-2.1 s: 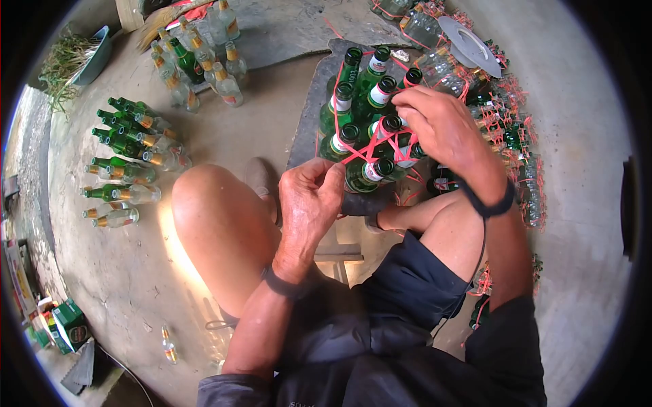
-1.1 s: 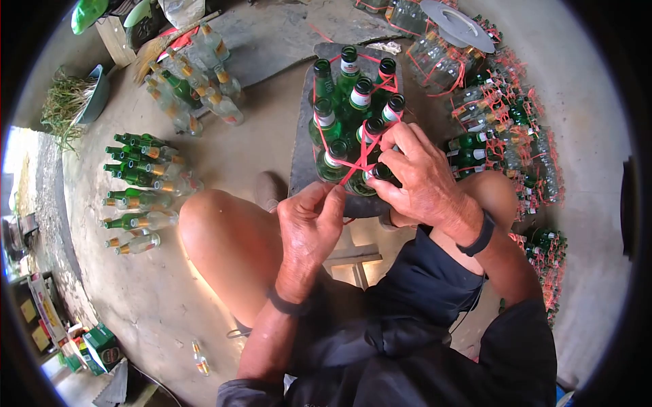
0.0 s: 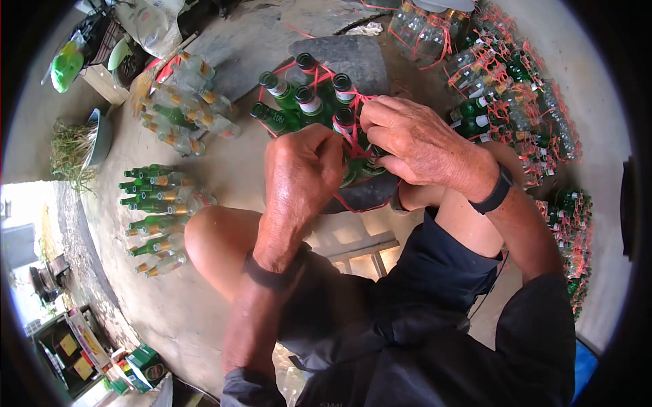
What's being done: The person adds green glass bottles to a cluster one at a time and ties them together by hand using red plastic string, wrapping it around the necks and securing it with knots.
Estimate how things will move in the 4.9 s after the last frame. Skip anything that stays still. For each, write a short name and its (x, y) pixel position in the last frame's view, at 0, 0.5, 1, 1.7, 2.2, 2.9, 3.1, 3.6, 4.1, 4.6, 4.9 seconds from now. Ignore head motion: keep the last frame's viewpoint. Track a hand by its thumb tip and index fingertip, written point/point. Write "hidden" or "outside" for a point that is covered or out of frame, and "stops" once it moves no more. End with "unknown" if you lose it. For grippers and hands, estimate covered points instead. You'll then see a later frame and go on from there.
bundle of green glass bottles: (318, 114) (318, 119) (316, 115) (324, 121) (320, 118) (331, 122) (329, 121) (325, 122) stops
red plastic string: (354, 142) (353, 143) (348, 140) (342, 138) (339, 136) (369, 130) (370, 132) (356, 142) (348, 152) (342, 156) (338, 155)
left hand: (332, 138)/(333, 141) (323, 141)/(324, 139) (316, 153)/(318, 148) (316, 152)/(319, 148) (310, 154)/(316, 151) (346, 152)/(348, 152) (344, 159)/(344, 153) (340, 168)/(338, 171) (339, 164)/(340, 167) (334, 158)/(337, 162) (334, 153)/(334, 162)
right hand: (386, 158)/(382, 140) (384, 159)/(384, 143) (378, 160)/(377, 142) (373, 164)/(384, 137) (367, 159)/(377, 133) (394, 134)/(395, 113) (392, 137)/(392, 111) (400, 133)/(396, 112) (401, 132)/(393, 109) (360, 139)/(346, 138) (348, 149)/(340, 151)

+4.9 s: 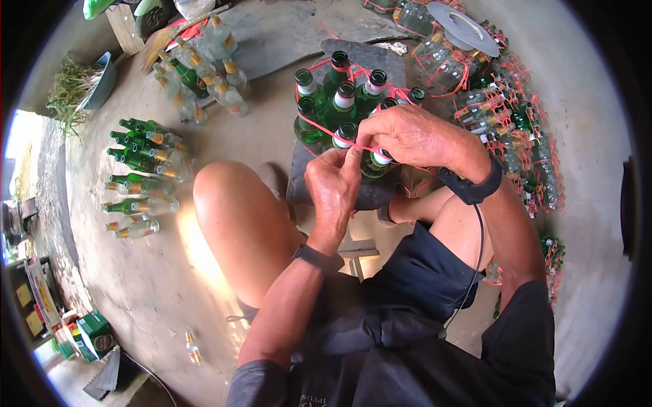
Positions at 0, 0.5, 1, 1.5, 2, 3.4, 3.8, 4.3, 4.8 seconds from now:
red plastic string: (362, 148) (360, 146) (362, 144) (362, 140) (372, 142) (380, 133) (377, 135) (376, 137) (374, 140)
left hand: (357, 146)/(352, 156) (358, 145)/(356, 162) (358, 146)/(360, 161) (358, 148)/(359, 167) (367, 147)/(370, 158) (372, 145)/(376, 150) (371, 144)/(377, 150) (370, 145)/(375, 156) (363, 154)/(366, 159)
right hand: (377, 143)/(367, 144) (380, 143)/(374, 145) (386, 140)/(384, 136) (395, 125)/(390, 121) (391, 131)/(397, 124) (400, 98)/(390, 90) (397, 93)/(387, 92) (397, 93)/(386, 92) (401, 101)/(389, 102)

